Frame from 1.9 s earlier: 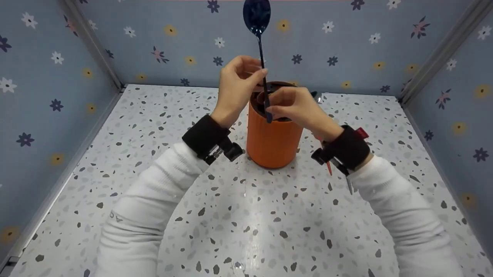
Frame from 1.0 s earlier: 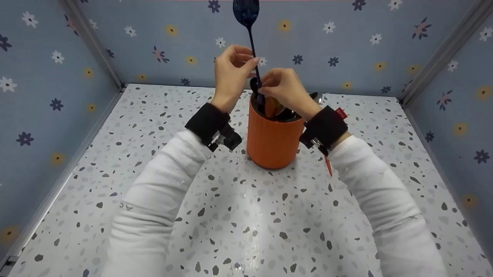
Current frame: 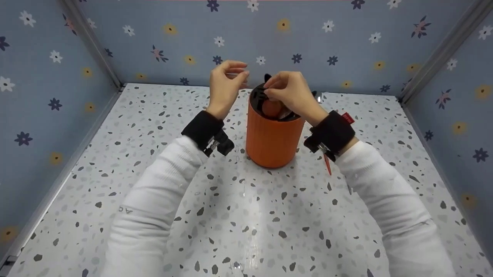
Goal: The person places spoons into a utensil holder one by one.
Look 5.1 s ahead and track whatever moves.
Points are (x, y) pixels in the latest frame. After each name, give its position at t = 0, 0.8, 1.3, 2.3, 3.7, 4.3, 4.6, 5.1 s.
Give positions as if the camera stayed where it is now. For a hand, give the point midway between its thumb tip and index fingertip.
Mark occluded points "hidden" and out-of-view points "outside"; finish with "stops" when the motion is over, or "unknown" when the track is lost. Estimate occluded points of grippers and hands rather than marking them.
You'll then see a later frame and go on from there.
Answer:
dark blue metallic spoon: (253, 74) (259, 99) stops
orange plastic spoon: (326, 159) (326, 159) (326, 159) (326, 159) (320, 147) (319, 150) (315, 152) (305, 159)
left hand: (242, 66) (235, 102) (236, 119) (251, 150) (263, 168) (263, 172) (263, 173) (266, 177)
right hand: (261, 86) (276, 114) (283, 134) (316, 137) (320, 146) (316, 151) (312, 152) (301, 161)

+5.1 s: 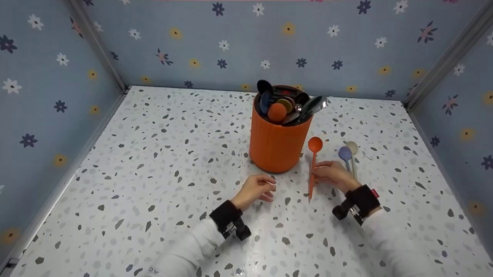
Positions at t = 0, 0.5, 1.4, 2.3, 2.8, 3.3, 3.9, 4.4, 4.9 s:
orange plastic spoon: (313, 167) (302, 177) (306, 168) (317, 136) (318, 118) (319, 96) (323, 87) (318, 99) (316, 112)
left hand: (270, 182) (278, 188) (292, 188) (299, 156) (298, 138) (293, 121) (288, 117) (286, 131) (278, 148)
right hand: (306, 166) (294, 172) (298, 169) (310, 135) (309, 116) (308, 98) (315, 87) (312, 98) (319, 114)

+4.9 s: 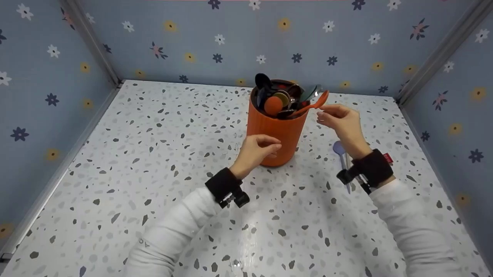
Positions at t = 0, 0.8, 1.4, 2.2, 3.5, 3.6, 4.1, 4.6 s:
lavender plastic spoon: (344, 165) (344, 165) (344, 165) (337, 166) (310, 174) (308, 174) (300, 177) (298, 176)
left hand: (275, 141) (267, 157) (266, 165) (268, 177) (280, 186) (281, 187) (285, 191) (285, 195)
right hand: (315, 108) (339, 140) (338, 152) (330, 159) (303, 167) (301, 168) (296, 169) (296, 169)

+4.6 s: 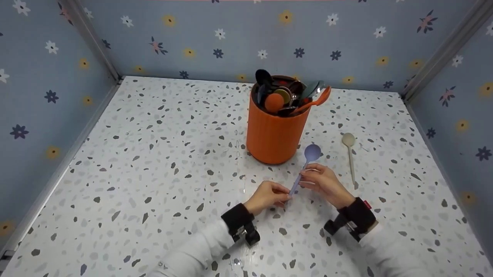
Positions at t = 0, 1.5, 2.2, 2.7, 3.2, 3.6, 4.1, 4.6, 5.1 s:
lavender plastic spoon: (298, 179) (312, 140) (314, 120) (315, 106) (320, 90) (325, 82) (321, 89) (311, 97) (303, 103)
left hand: (286, 193) (295, 158) (294, 141) (294, 128) (293, 118) (288, 127) (288, 147) (281, 156) (275, 163)
right hand: (297, 167) (313, 130) (312, 111) (313, 96) (322, 78) (328, 71) (319, 82) (312, 97) (320, 113)

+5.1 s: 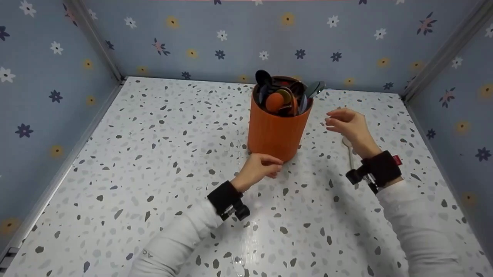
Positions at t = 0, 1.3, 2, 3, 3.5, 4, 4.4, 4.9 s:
beige plastic spoon: (351, 160) (351, 160) (351, 158) (331, 162) (319, 166) (302, 173) (294, 174) (291, 173)
left hand: (276, 162) (266, 169) (260, 172) (267, 177) (270, 179) (275, 183) (280, 184) (281, 186)
right hand: (321, 114) (347, 141) (344, 150) (325, 156) (312, 160) (298, 167) (291, 167) (288, 167)

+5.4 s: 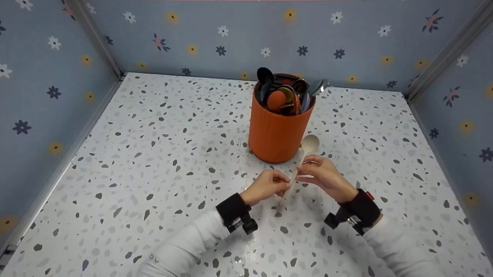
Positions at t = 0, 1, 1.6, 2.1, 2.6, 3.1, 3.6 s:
beige plastic spoon: (297, 171) (312, 145) (320, 128) (327, 112) (340, 95) (335, 82) hidden
left hand: (285, 182) (296, 158) (301, 142) (304, 127) (294, 130) (284, 143) unknown
right hand: (294, 162) (310, 136) (317, 120) (325, 105) (340, 87) (333, 77) unknown

